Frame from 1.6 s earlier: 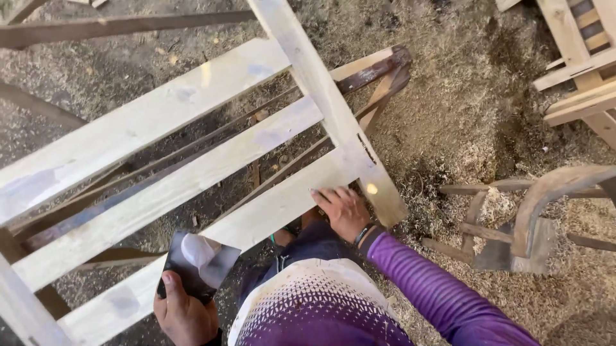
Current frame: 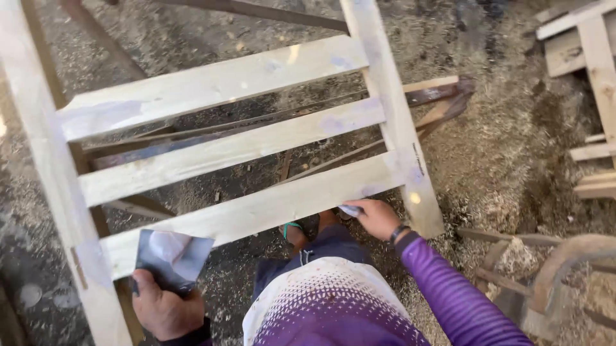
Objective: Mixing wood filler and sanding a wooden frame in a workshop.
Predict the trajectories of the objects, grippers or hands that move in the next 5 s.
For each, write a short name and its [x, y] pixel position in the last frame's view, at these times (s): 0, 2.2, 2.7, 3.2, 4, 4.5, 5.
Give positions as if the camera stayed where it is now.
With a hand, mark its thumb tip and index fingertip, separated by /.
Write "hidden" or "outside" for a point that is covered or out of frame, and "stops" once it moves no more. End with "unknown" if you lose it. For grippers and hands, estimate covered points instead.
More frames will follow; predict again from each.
wide metal scraper with filler blob: [173, 259] hidden hidden hidden outside outside outside
small metal putty scraper: [350, 210] [379, 201] [424, 224] [472, 248] [403, 229] [403, 228] [413, 223]
right hand: [359, 211]/[347, 201] [382, 214]/[367, 198] [363, 214]/[353, 199] [475, 247]/[467, 235] [404, 215]/[400, 222] [402, 222]/[402, 227] [414, 212]/[412, 225]

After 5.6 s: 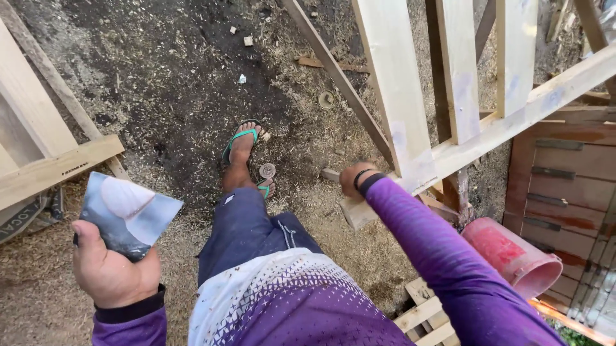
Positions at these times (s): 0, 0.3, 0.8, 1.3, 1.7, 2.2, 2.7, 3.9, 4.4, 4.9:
wide metal scraper with filler blob: [126, 213] [123, 218] [129, 210] [118, 219] [119, 215] [111, 212] [120, 185] outside outside [594, 255]
small metal putty scraper: hidden hidden hidden hidden hidden hidden [357, 199] [464, 335] [484, 319] outside
left hand: [70, 225]/[103, 189] [66, 230]/[95, 191] [76, 223]/[104, 188] [64, 235]/[90, 194] [63, 229]/[94, 190] [55, 222]/[90, 186] [62, 193]/[94, 158] outside outside [600, 240]/[599, 245]
right hand: [349, 186]/[352, 187] [351, 182]/[354, 185] [370, 189]/[367, 190] [371, 176]/[365, 175] [369, 178]/[374, 178] [382, 166]/[381, 165] [356, 181]/[357, 182] [478, 341]/[475, 315] [494, 324]/[485, 307] [615, 302]/outside

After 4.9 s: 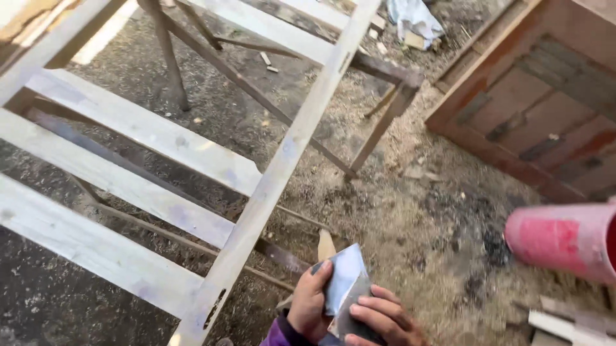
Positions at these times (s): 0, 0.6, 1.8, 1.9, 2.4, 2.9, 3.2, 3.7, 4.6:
wide metal scraper with filler blob: [344, 276] [360, 229] [268, 282] [278, 285] [270, 266] [272, 273] [273, 280] [273, 277] [280, 311]
small metal putty scraper: [358, 310] [434, 175] [296, 130] [289, 128] [289, 126] [289, 125] [289, 124] [288, 128] [286, 137]
left hand: [327, 257]/[346, 258] [341, 236]/[339, 222] [251, 295]/[246, 293] [262, 296]/[257, 298] [254, 276]/[254, 281] [251, 281]/[248, 288] [253, 289]/[253, 292] [254, 288]/[258, 290] [263, 327]/[269, 322]
right hand: [358, 335]/[355, 326] [454, 188]/[438, 179] [306, 123]/[292, 129] [303, 122]/[288, 128] [320, 129]/[301, 132] [311, 141]/[294, 142] [301, 139]/[282, 133] [313, 131]/[298, 129] [303, 150]/[279, 148]

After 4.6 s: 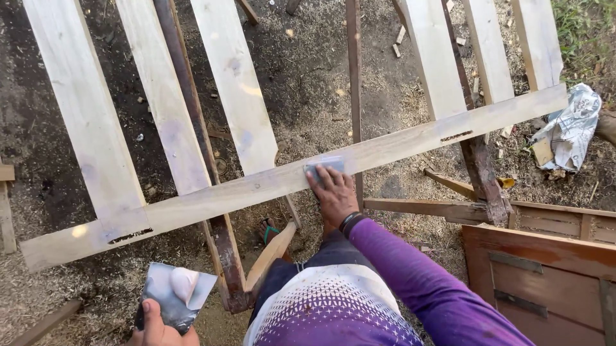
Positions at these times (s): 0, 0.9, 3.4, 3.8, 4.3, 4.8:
wide metal scraper with filler blob: [176, 296] [175, 304] hidden hidden outside outside
small metal putty scraper: [325, 168] [300, 200] [374, 229] [460, 279] outside outside
left hand: [146, 302]/[162, 292] [169, 313]/[161, 303] unknown
right hand: [327, 194]/[308, 173] [303, 219]/[284, 197] [379, 230]/[374, 207] [477, 277]/[457, 247] outside outside

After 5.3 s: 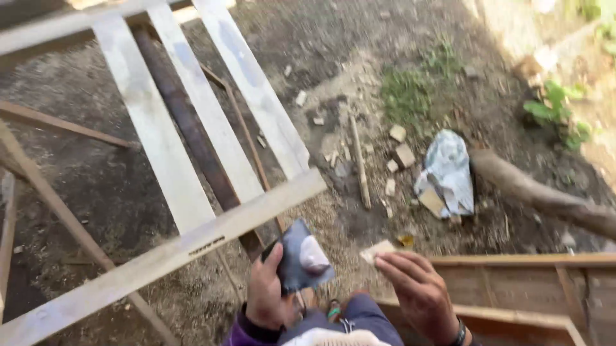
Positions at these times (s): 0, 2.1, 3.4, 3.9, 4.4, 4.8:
wide metal scraper with filler blob: [299, 258] [367, 288] hidden hidden hidden [406, 279]
small metal putty scraper: [378, 253] [307, 131] [307, 129] [317, 156] [310, 142] [291, 179]
left hand: [281, 242]/[299, 234] [369, 313]/[355, 300] unknown
right hand: [390, 274]/[377, 258] [327, 134]/[312, 144] [320, 131]/[304, 142] [333, 167]/[315, 170] [325, 141]/[317, 158] [293, 165]/[306, 182]

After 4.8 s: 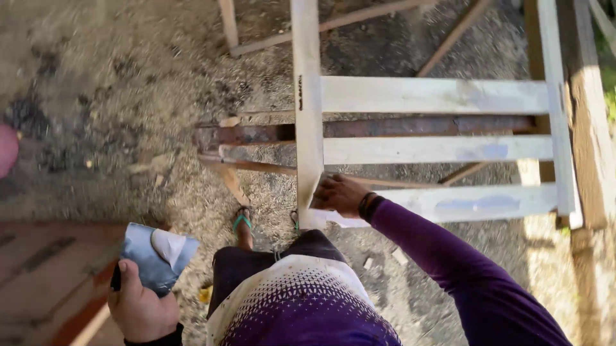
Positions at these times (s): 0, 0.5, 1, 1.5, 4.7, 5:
wide metal scraper with filler blob: [157, 257] [216, 318] [220, 296] [239, 277] [282, 168] [324, 181]
small metal putty scraper: [321, 191] [326, 192] [332, 199] [394, 208] [388, 242] [419, 254]
left hand: [120, 265]/[128, 256] [222, 328]/[197, 324] [216, 311]/[203, 305] [216, 284]/[217, 272] [287, 154]/[278, 146] [320, 181]/[304, 168]
right hand: [335, 200]/[312, 206] [343, 199]/[319, 208] [348, 210]/[328, 216] [409, 223]/[383, 222] [400, 249]/[400, 245] [433, 258]/[427, 239]

